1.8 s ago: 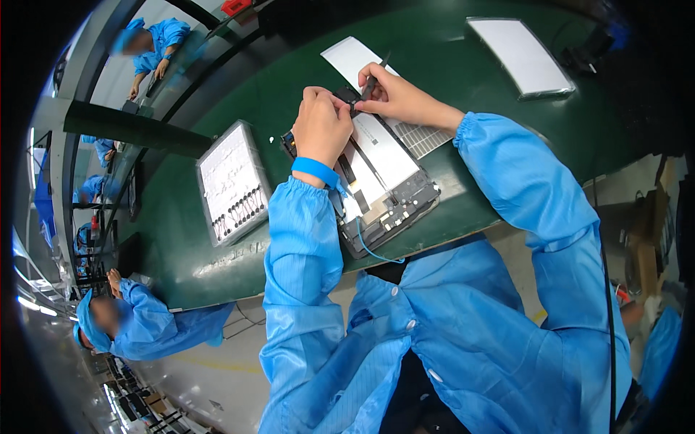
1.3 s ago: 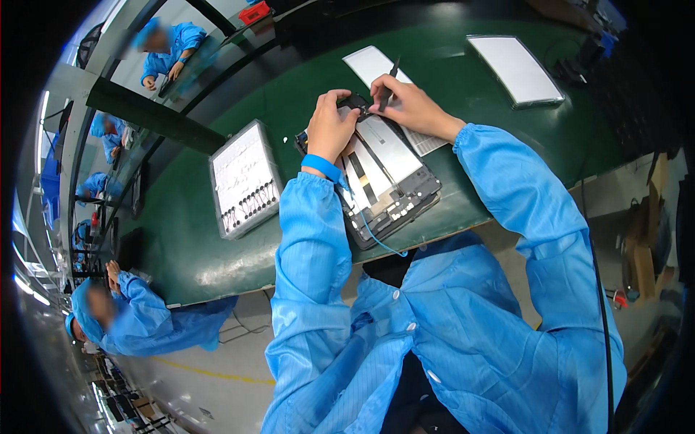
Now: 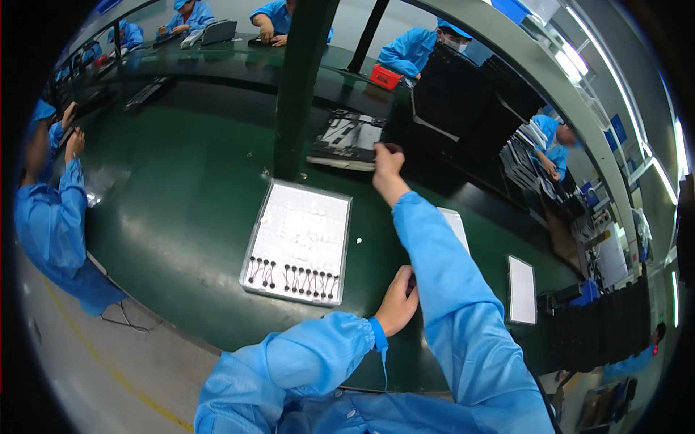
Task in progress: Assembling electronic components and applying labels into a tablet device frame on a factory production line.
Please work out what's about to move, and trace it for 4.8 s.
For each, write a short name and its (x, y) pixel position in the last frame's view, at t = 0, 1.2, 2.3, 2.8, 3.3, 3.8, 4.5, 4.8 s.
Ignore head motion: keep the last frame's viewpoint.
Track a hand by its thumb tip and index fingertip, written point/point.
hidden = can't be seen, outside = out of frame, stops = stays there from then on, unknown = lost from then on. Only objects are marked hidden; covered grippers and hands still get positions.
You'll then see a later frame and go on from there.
tablet frame with silver panel: (347, 141) (242, 127) stops
stack of tablet frames: hidden hidden hidden hidden (473, 191) (442, 302) (437, 285) (436, 290)
left hand: (417, 283)/(416, 272) (416, 298)/(420, 297) (420, 297)/(424, 298) (429, 298)/(432, 298) (397, 253)/(413, 256) (410, 286)/(416, 283) (419, 286)/(424, 282) (421, 291)/(422, 280)
right hand: (367, 145)/(375, 144) (463, 76)/(481, 74) (474, 89)/(478, 76) (514, 90)/(502, 82) (531, 193)/(521, 193) (462, 238)/(453, 226) (458, 81)/(473, 92) (462, 74)/(472, 83)

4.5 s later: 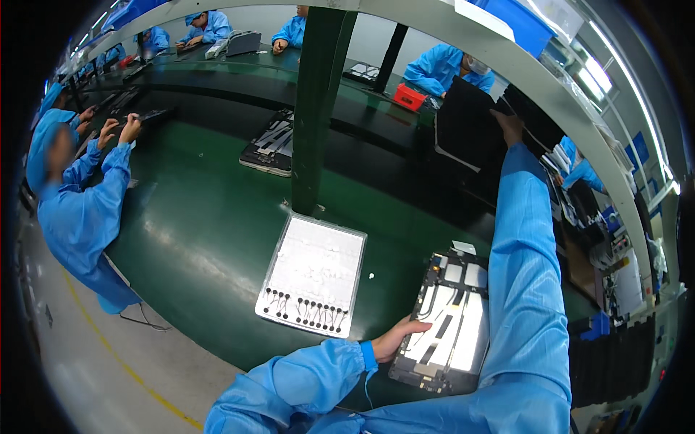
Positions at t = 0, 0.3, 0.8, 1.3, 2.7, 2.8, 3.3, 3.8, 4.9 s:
black tweezers: hidden hidden hidden hidden (494, 316) (494, 320) (486, 328) (499, 321) (444, 266)
stack of tablet frames: (445, 322) (444, 327) (435, 304) (418, 294) (427, 342) (427, 342) (427, 342) (427, 342) (415, 338)
black foam sheet: hidden (483, 123) (509, 223) (477, 293) hidden hidden hidden hidden hidden
left hand: (426, 324)/(434, 317) (428, 329)/(432, 315) (394, 303)/(408, 313) (362, 282)/(380, 281) (397, 313)/(395, 288) (445, 335)/(451, 313) (457, 366)/(463, 356) (463, 360)/(473, 350) (411, 305)/(409, 276)
right hand: (484, 106)/(499, 118) (488, 99)/(498, 108) (541, 242)/(549, 250) (459, 361)/(464, 342) (492, 315)/(482, 312) (491, 318)/(483, 317) (481, 330)/(477, 329) (496, 317)/(489, 319) (436, 263)/(432, 265)

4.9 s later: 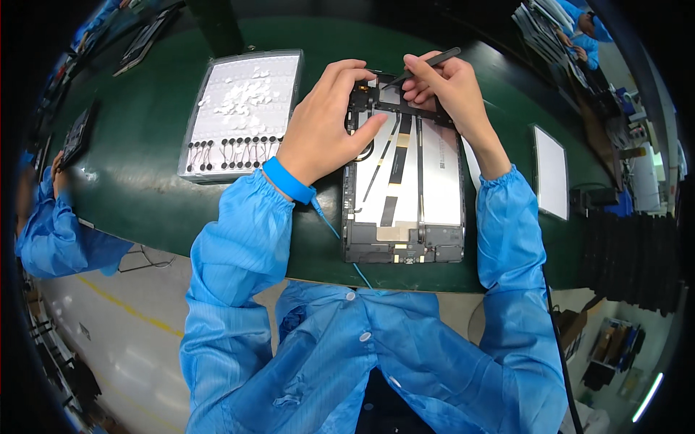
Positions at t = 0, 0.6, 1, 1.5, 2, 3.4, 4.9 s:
black tweezers: (424, 66) (422, 63) (506, 100) (506, 172) (509, 165) (459, 74) (228, 95)
stack of tablet frames: (404, 171) (402, 171) (391, 166) (384, 125) (384, 125) (399, 176) (395, 216)
left hand: (382, 116)/(370, 76) (371, 109)/(376, 96) (373, 102)/(380, 87) (470, 220)/(477, 207) (472, 215)/(480, 202) (413, 119)/(420, 97) (404, 173)/(385, 177)
right hand: (408, 58)/(409, 70) (403, 61)/(402, 67) (497, 97)/(488, 92) (500, 169)/(495, 170) (507, 160)/(497, 161) (448, 68)/(441, 77) (231, 127)/(224, 116)

